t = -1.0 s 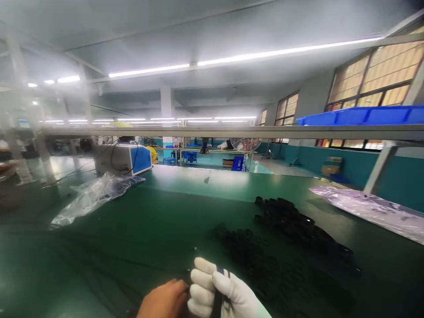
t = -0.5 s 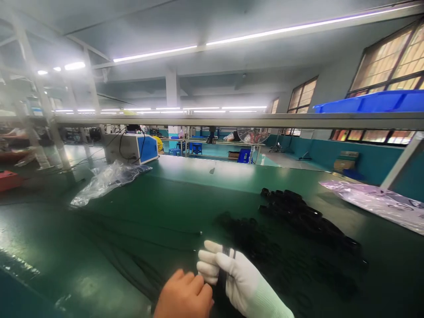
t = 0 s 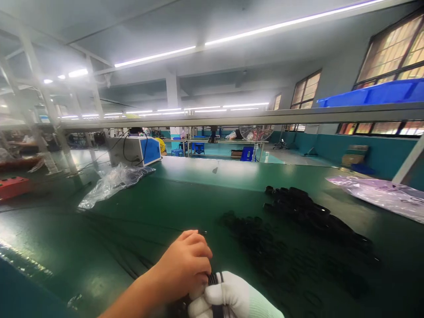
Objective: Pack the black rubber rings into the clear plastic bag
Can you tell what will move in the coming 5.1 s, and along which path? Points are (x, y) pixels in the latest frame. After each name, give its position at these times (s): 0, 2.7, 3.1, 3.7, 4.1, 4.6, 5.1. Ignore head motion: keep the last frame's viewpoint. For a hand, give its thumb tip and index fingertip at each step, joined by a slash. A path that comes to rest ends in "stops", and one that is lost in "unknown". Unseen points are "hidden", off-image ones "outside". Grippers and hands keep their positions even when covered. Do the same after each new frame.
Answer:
left hand: (210, 276)/(208, 279) (211, 281)/(226, 287) (204, 281)/(221, 284) (205, 269)/(209, 270) (204, 275)/(209, 266) (204, 271)/(207, 260) (204, 271)/(207, 271)

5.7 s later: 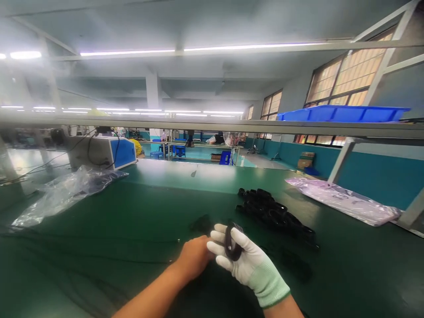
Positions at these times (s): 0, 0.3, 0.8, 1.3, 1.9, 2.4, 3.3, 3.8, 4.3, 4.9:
black cable: (232, 242) (231, 242) (219, 248) (206, 255) (188, 280) (197, 276) (188, 269) (179, 279) stops
left hand: (212, 255)/(215, 253) (204, 253)/(200, 258) unknown
right hand: (232, 230)/(220, 228) (221, 232)/(219, 230) unknown

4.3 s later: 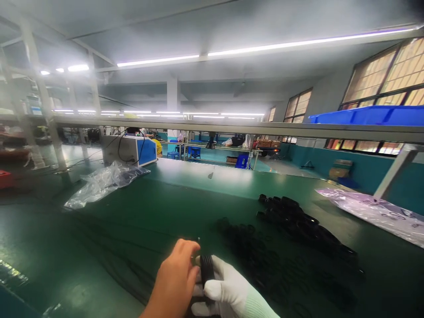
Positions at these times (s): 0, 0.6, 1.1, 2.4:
left hand: (194, 267)/(203, 259) (194, 257)/(207, 255) (205, 276)/(201, 276) (197, 273)/(205, 253)
right hand: (207, 290)/(200, 267) (211, 270)/(196, 269) (200, 295)/(196, 268) (202, 289)/(194, 272)

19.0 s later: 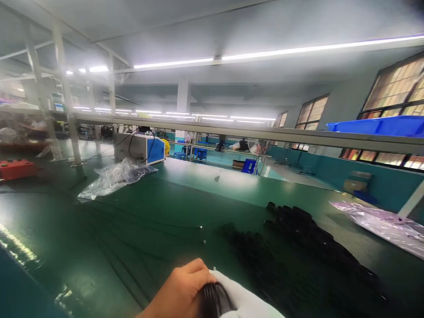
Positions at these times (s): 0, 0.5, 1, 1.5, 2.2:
black cable: (215, 300) (213, 302) (208, 304) (211, 301) (236, 277)
left hand: (205, 289)/(219, 294) (202, 277)/(205, 279) (205, 288)/(204, 281) (199, 284)/(201, 276) (219, 259)/(220, 260)
right hand: (207, 317)/(198, 293) (208, 299)/(191, 294) (196, 310)/(187, 305) (200, 309)/(194, 304) (228, 261)/(221, 262)

